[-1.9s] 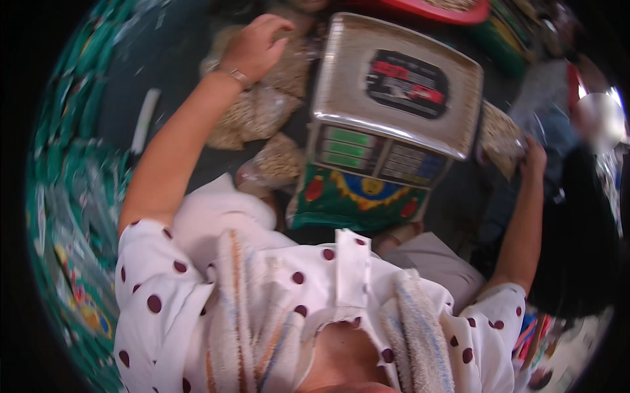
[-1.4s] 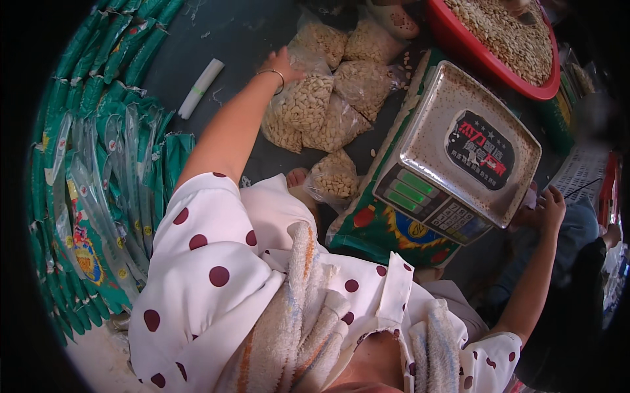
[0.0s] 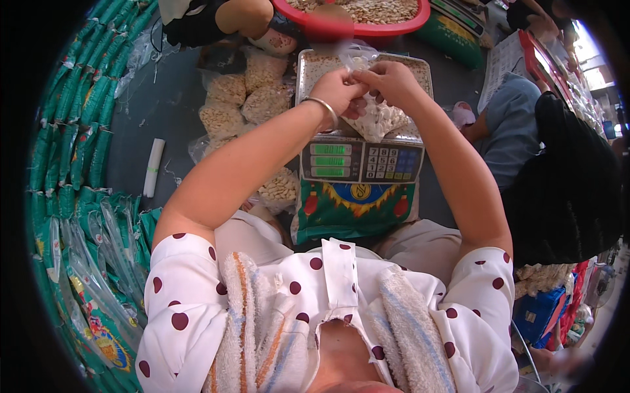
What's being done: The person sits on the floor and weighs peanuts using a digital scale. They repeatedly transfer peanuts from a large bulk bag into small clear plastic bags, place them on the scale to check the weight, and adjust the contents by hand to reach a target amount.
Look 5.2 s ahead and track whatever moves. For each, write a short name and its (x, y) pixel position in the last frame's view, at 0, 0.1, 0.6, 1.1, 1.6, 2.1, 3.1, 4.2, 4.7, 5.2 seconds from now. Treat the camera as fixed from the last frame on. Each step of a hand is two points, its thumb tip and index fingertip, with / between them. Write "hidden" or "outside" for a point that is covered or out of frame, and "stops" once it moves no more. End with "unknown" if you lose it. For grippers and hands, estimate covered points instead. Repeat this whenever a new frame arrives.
clear plastic bag of peanuts: (374, 114) (375, 108) (366, 105) (364, 108) (359, 103) stops
left hand: (368, 80)/(366, 86) (354, 84)/(353, 90) (338, 77)/(336, 89) (347, 87)/(328, 94) (283, 94)/(278, 101) (274, 101)/(273, 105) (258, 136)/(260, 132) (267, 132)/(268, 129) stops
right hand: (363, 76)/(373, 73) (367, 79)/(374, 84) (382, 95)/(367, 91) (406, 70)/(394, 66) (372, 100)/(364, 77) (384, 67)/(386, 68) (306, 180)/(292, 175) (368, 86)/(368, 75) (405, 70)/(405, 66) (412, 70)/(408, 71)

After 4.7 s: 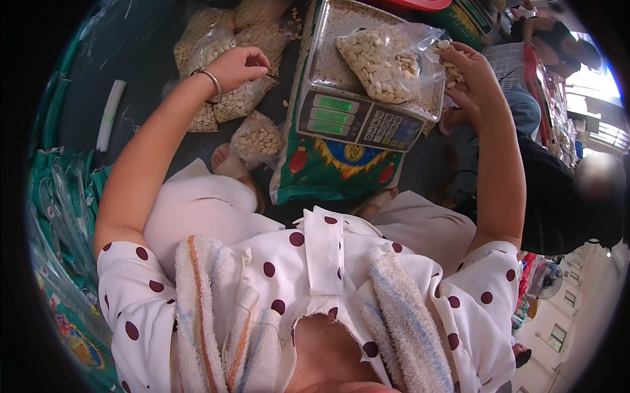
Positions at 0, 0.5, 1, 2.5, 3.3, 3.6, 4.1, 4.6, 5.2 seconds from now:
handful of peanuts: (452, 69) (466, 75) (277, 134) hidden hidden hidden hidden hidden hidden
right hand: (444, 49)/(439, 45) (462, 56)/(450, 52) (275, 143)/(274, 134) (426, 64)/(416, 52) (419, 55)/(414, 50) (443, 72)/(438, 64) (426, 52)/(420, 46) (441, 67)/(429, 56) (526, 78)/(527, 65)

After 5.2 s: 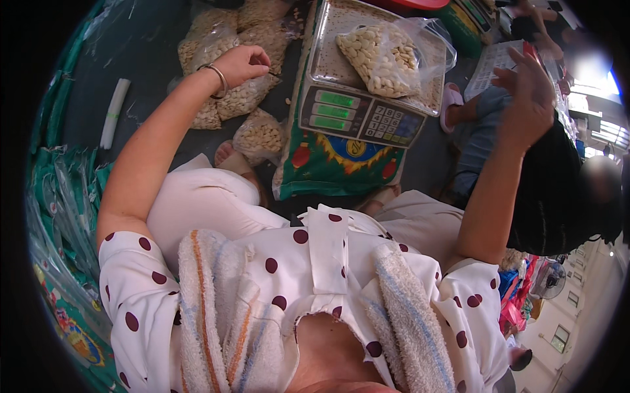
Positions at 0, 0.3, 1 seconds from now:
right hand: (515, 63)/(516, 51) (470, 59)/(478, 43) (343, 173)/(335, 169)

